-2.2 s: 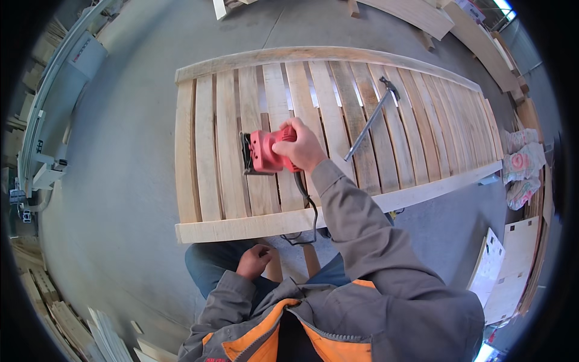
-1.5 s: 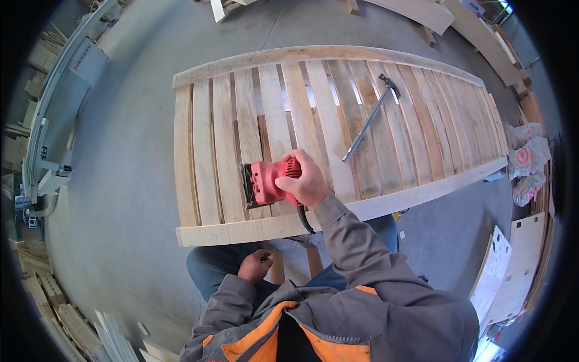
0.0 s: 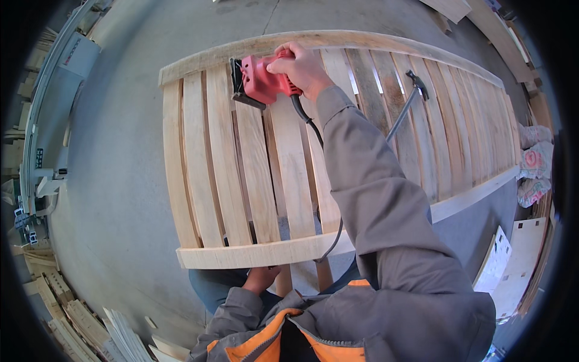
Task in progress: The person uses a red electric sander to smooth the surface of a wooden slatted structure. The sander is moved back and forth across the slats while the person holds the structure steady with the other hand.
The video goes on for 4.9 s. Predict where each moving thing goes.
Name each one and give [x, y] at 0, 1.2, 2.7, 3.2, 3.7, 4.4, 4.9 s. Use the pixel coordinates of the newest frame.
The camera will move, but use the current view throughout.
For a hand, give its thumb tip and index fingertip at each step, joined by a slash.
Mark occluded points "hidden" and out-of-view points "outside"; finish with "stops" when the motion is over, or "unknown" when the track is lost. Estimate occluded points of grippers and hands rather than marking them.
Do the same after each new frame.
red electric sander: [262, 79] [283, 221] [264, 59] [298, 135] [296, 197] [309, 191] [304, 192]
left hand: [279, 267]/[278, 258] [280, 271]/[275, 262] [286, 264]/[284, 254] [283, 263]/[281, 255] [286, 284]/[282, 268] [306, 214]/[297, 178] [302, 194]/[298, 157]
right hand: [269, 67]/[274, 55] [297, 222]/[302, 195] [265, 43]/[272, 33] [306, 127]/[312, 94] [293, 190]/[302, 160] [302, 192]/[318, 152] [318, 190]/[318, 165]

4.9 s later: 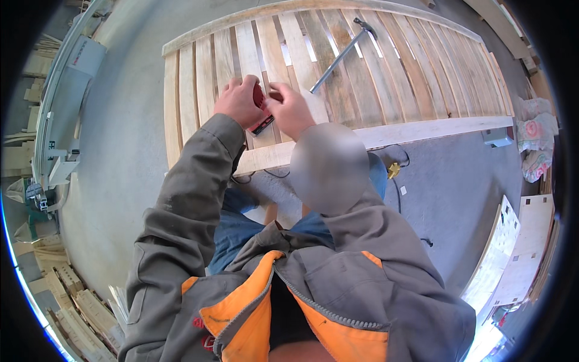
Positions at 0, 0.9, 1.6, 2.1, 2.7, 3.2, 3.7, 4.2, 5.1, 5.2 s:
red electric sander: [260, 107] [252, 103] [247, 123] [245, 117] [247, 127] [248, 126] [247, 123] [245, 118] [244, 127] [244, 128]
left hand: [259, 109]/[253, 82] [235, 107]/[242, 84] [235, 129]/[233, 108] [233, 124]/[231, 103] [237, 137]/[233, 115] [234, 138]/[232, 115] [235, 133]/[232, 111] [234, 127]/[230, 105] [235, 140]/[229, 118] [236, 140]/[229, 118]
right hand: [268, 100]/[269, 86] [360, 177]/[362, 169] [350, 180]/[353, 171] [351, 182]/[354, 172] [350, 179]/[354, 170] stops

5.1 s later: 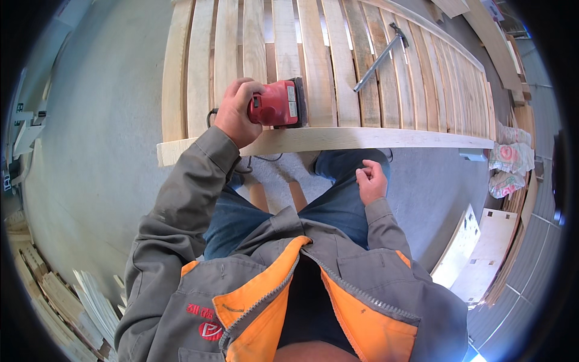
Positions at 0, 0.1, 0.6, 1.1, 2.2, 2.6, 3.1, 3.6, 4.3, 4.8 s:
red electric sander: [276, 103] [276, 103] [274, 76] [274, 69] [275, 94] [275, 103] [275, 102] [274, 100] [274, 103] [276, 88]
left hand: [258, 115]/[263, 89] [260, 115]/[263, 90] [258, 81]/[263, 57] [255, 73]/[260, 48] [257, 102]/[262, 77] [256, 115]/[262, 89] [258, 115]/[261, 88] [255, 112]/[260, 87] [255, 114]/[261, 87] [259, 98]/[264, 73]

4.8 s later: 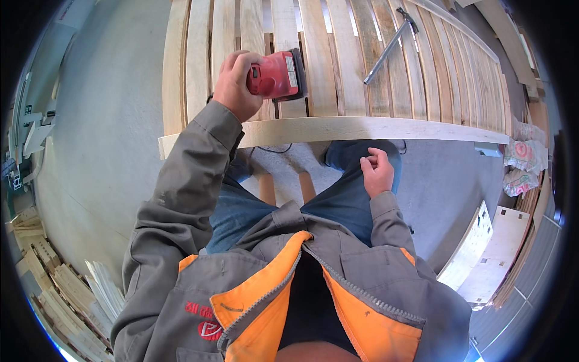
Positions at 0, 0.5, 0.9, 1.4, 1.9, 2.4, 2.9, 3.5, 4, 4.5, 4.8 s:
red electric sander: [276, 76] [275, 88] [276, 92] [276, 87] [274, 75] [275, 73] [282, 94] [269, 39] [271, 54] [268, 35] [270, 61]
left hand: [259, 87]/[261, 61] [257, 98]/[260, 71] [257, 101]/[260, 75] [257, 95]/[262, 70] [255, 83]/[260, 58] [257, 80]/[262, 55] [258, 106]/[266, 81] [250, 48]/[252, 20] [251, 61]/[257, 36] [250, 40]/[257, 16] [249, 69]/[257, 44]

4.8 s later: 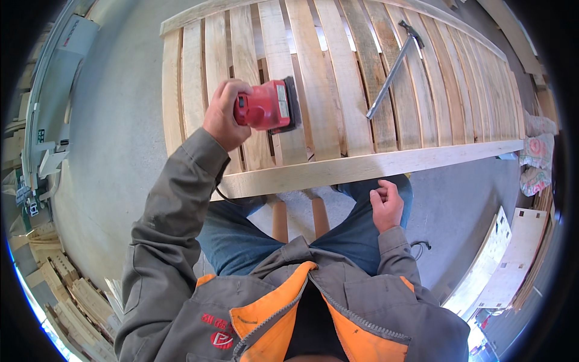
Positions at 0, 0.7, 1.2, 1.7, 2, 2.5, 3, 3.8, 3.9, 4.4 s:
red electric sander: [266, 106] [257, 52] [255, 21] [254, 8] [253, 10] [257, 34] [264, 76] [305, 128] [335, 156] [347, 189]
left hand: [245, 116]/[249, 90] [239, 59]/[242, 33] [237, 26]/[240, 2] [233, 16]/outside [234, 18]/outside [239, 44]/[240, 18] [243, 86]/[245, 60] [296, 155]/[264, 131] [328, 180]/[292, 161] [351, 207]/[307, 200]
right hand: [372, 192]/[378, 182] [372, 191]/[377, 183] [375, 194]/[378, 191] [374, 194]/[379, 194] [375, 193]/[379, 193] [373, 191]/[378, 188] [372, 192]/[379, 185] [337, 229]/[352, 196] [324, 243]/[346, 196] [323, 270]/[352, 199]

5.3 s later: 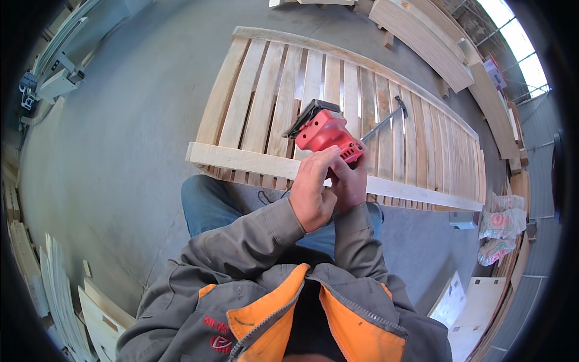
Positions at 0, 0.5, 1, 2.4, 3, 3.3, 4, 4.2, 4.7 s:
red electric sander: [324, 134] [329, 142] [313, 143] [305, 137] [302, 121] [303, 105] [304, 78] [306, 71] [302, 96]
left hand: [321, 189]/[340, 152] [319, 216]/[333, 200] [316, 170]/[310, 162] [206, 214]/[201, 202] [207, 203]/[203, 194] [208, 199]/[204, 192] stops
right hand: [337, 156]/[350, 140] [353, 144]/[345, 131] [332, 146]/[329, 136] [314, 129]/[320, 127] [309, 111]/[319, 112] [311, 95]/[321, 97] [313, 69]/[321, 72] [314, 63]/[322, 67] [313, 88]/[319, 91]

